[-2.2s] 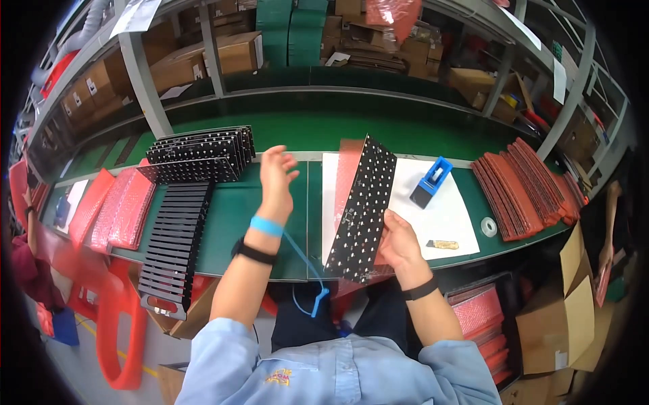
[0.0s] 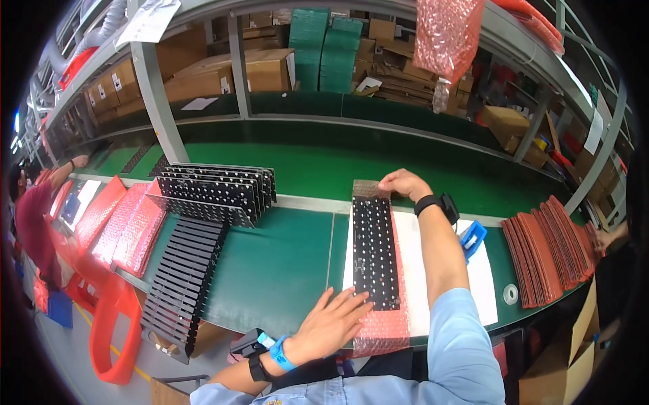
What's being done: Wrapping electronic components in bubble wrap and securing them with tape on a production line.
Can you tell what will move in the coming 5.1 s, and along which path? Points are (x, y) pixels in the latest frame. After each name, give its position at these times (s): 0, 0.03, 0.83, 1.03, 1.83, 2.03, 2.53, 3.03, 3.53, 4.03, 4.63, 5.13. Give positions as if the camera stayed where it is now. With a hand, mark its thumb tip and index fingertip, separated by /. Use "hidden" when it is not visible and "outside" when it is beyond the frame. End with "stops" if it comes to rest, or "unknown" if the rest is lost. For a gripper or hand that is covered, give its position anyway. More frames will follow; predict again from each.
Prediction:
pink bubble wrap strip: (383, 316) (382, 317) (387, 303) (388, 289) (374, 286) (360, 309) (366, 297) (377, 347) (379, 341) (383, 338) (389, 339) (383, 314)
black circuit board: (375, 252) (372, 252) (383, 233) (404, 223) (374, 278) hidden hidden hidden hidden hidden hidden hidden
black circuit board: (201, 211) (201, 211) (201, 211) (201, 211) (201, 211) (201, 211) (262, 187) (377, 270) (379, 269) (379, 267) (388, 259) (390, 281)
left hand: (360, 327)/(370, 304) (358, 326)/(368, 302) (390, 346)/(402, 328) (383, 335)/(390, 321) (355, 345)/(363, 331) (348, 350)/(353, 336) (352, 344)/(357, 332) (361, 340)/(368, 324) (363, 334)/(374, 320) (364, 336)/(378, 321) (372, 346)/(385, 328) (356, 345)/(366, 334)
right hand: (376, 188)/(378, 190) (373, 188)/(376, 190) (393, 161)/(393, 154) (432, 159)/(435, 154) (373, 330)/(372, 321) (263, 275)/(263, 259) (268, 197)/(274, 172) (388, 271)/(390, 268) (386, 220)/(395, 201) (379, 221)/(378, 205) (395, 210)/(386, 188) (411, 307)/(409, 307)

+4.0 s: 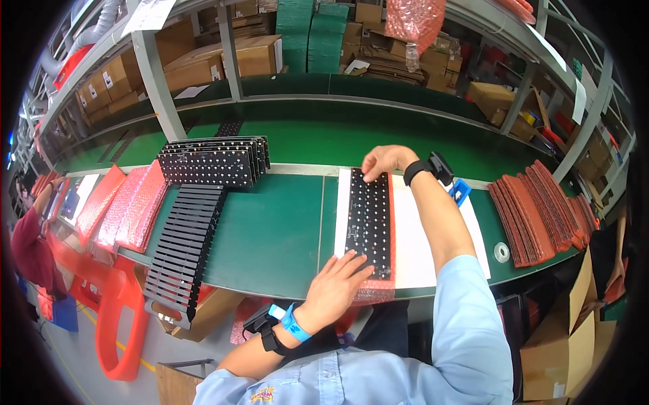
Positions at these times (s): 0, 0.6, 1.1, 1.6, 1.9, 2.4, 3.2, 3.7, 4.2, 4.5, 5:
pink bubble wrap strip: (377, 289) (382, 285) (371, 248) (370, 229) (363, 225) (356, 255) (361, 247) (365, 236) (374, 247) (368, 260) (365, 235)
black circuit board: (369, 223) (376, 211) (375, 215) (370, 220) (363, 215) (353, 212) (365, 210) (378, 216) stops
left hand: (358, 283)/(370, 267) (366, 291)/(377, 272) (351, 293)/(360, 281) (347, 300)/(352, 296) (348, 315)/(354, 314) (359, 380)/(380, 388) (354, 340)/(352, 331) (354, 322)/(358, 316) (340, 338)/(344, 330) (378, 259)/(393, 246) (376, 274)/(384, 260)
right hand: (366, 178)/(365, 165) (380, 164)/(370, 146) (395, 235)/(392, 232) (372, 264)/(370, 263) (372, 253)/(363, 250) (367, 244)/(357, 242) (368, 248)/(366, 233) (380, 345)/(372, 339) (383, 318)/(378, 314) (378, 326)/(372, 326) (392, 330)/(394, 314)

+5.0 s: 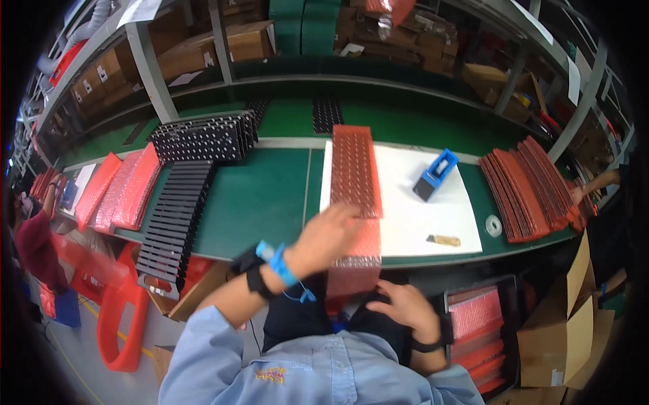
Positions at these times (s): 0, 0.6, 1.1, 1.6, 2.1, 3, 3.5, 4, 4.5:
pink bubble wrap strip: (355, 197) (355, 197) (355, 197) (355, 197) (368, 226) (356, 196) (351, 195) (348, 190) (338, 258)
black circuit board: (328, 114) (323, 103) (334, 127) (339, 167) (340, 158) (354, 190) (352, 191) (352, 191) hidden
black circuit board: (257, 109) (257, 109) (257, 109) (257, 109) (257, 109) (257, 109) (257, 109) (334, 93) (334, 182)
left hand: (354, 236)/(362, 221) (296, 232)/(295, 218) (295, 223)/(297, 209) (309, 236)/(311, 220) (352, 240)/(349, 207) (346, 266)/(355, 248) (319, 254)/(325, 247) (304, 238)/(309, 233) (296, 236)/(301, 226)
right hand: (374, 297)/(376, 280) (313, 106)/(327, 94) (324, 129)/(341, 111) (323, 166)/(341, 153) (342, 118)/(352, 98) (362, 229)/(356, 222) (318, 120)/(325, 108) (327, 102)/(340, 88) (323, 198)/(340, 180)

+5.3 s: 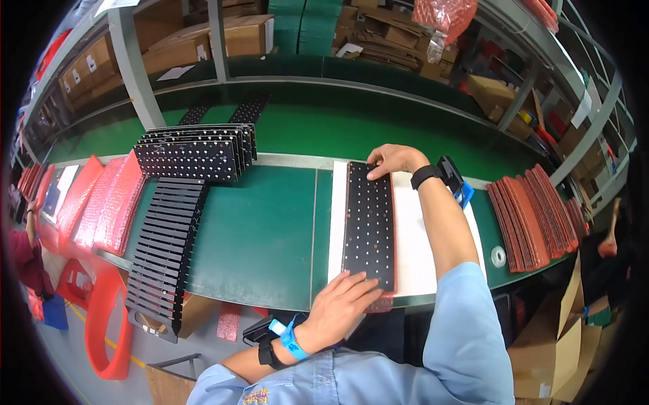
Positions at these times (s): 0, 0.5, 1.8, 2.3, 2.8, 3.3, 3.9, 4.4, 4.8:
pink bubble wrap strip: (380, 299) (388, 304) (362, 242) (351, 245) (345, 301) (364, 296) (388, 298) (386, 248) (382, 236)
black circuit board: (369, 227) (375, 231) (361, 239) hidden hidden hidden hidden hidden hidden
black circuit board: (248, 109) (248, 109) (248, 109) (291, 107) (358, 222) (359, 220) (378, 218) (412, 183) (386, 227)
left hand: (361, 304)/(379, 290) (372, 308)/(386, 297) (343, 321)/(353, 311) (341, 326)/(352, 315) (333, 313)/(338, 307) (343, 297)/(351, 287) (370, 302)/(383, 288) (360, 301)/(368, 288) (363, 316)/(374, 311)
right hand: (371, 178)/(371, 164) (373, 187)/(373, 167) (313, 192)/(315, 166) (286, 117)/(296, 103) (347, 258)/(359, 231) (355, 210)/(372, 180) (370, 168)/(369, 152) (426, 157)/(431, 128) (387, 264)/(372, 252)

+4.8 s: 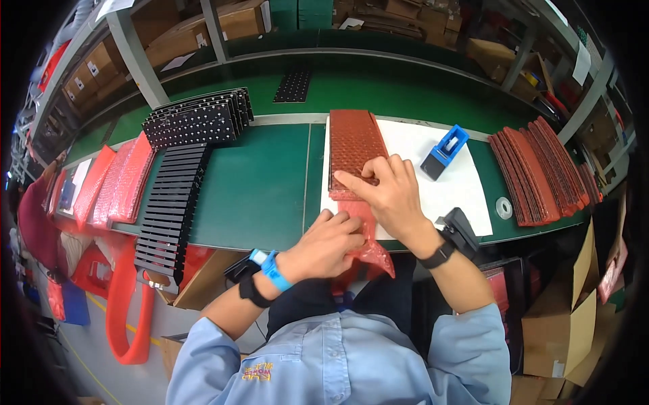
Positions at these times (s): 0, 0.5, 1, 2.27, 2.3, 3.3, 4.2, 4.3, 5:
pink bubble wrap strip: (355, 162) (344, 158) (351, 145) (342, 141) (342, 141) (342, 141) (377, 152) (377, 147) (376, 137)
black circuit board: (293, 85) (293, 85) (293, 85) (346, 73) (346, 71) (166, 143) (182, 138) stops
small utility knife: (452, 217) (452, 217) (452, 217) (452, 217) (452, 217) hidden (463, 216) (462, 216) (371, 197)
left hand: (346, 252)/(357, 246) (322, 301)/(325, 305) (385, 235)/(391, 215) (305, 227)/(322, 221) (298, 225)/(314, 221) (257, 249)/(263, 245) (391, 200)/(409, 170) (392, 200)/(408, 169) (374, 260)/(389, 244)
right hand: (362, 189)/(344, 175) (362, 184)/(339, 173) (363, 188)/(341, 165) (336, 80)/(355, 72) (333, 85)/(354, 78) (186, 130)/(179, 130) (479, 214)/(480, 197) (477, 215)/(477, 198) (391, 196)/(383, 190)

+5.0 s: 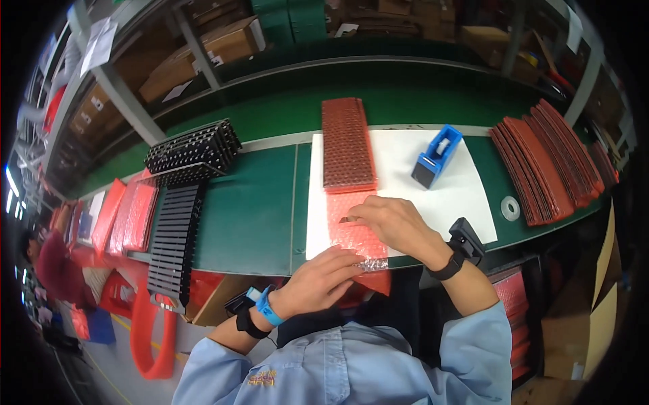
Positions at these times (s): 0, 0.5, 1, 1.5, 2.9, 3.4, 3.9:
pink bubble wrap strip: (348, 157) (332, 161) (333, 168) (337, 147) (328, 137) (329, 141) (329, 134)
small utility knife: (351, 219) (396, 223) (460, 227) stops
piece of clear tape: hidden hidden hidden hidden (431, 173) (329, 159) (332, 146)
left hand: (351, 284)/(364, 269) (339, 277)/(345, 272) (328, 341)/(336, 332) (340, 177)/(327, 172) (330, 161)/(320, 161) (329, 167)/(322, 164) (331, 160)/(321, 160)
right hand: (363, 220)/(354, 214) (406, 227)/(395, 221) (373, 242)/(368, 233) (364, 158)/(373, 151) (433, 174)/(433, 186) (334, 174)/(345, 166) (329, 148)/(344, 149)

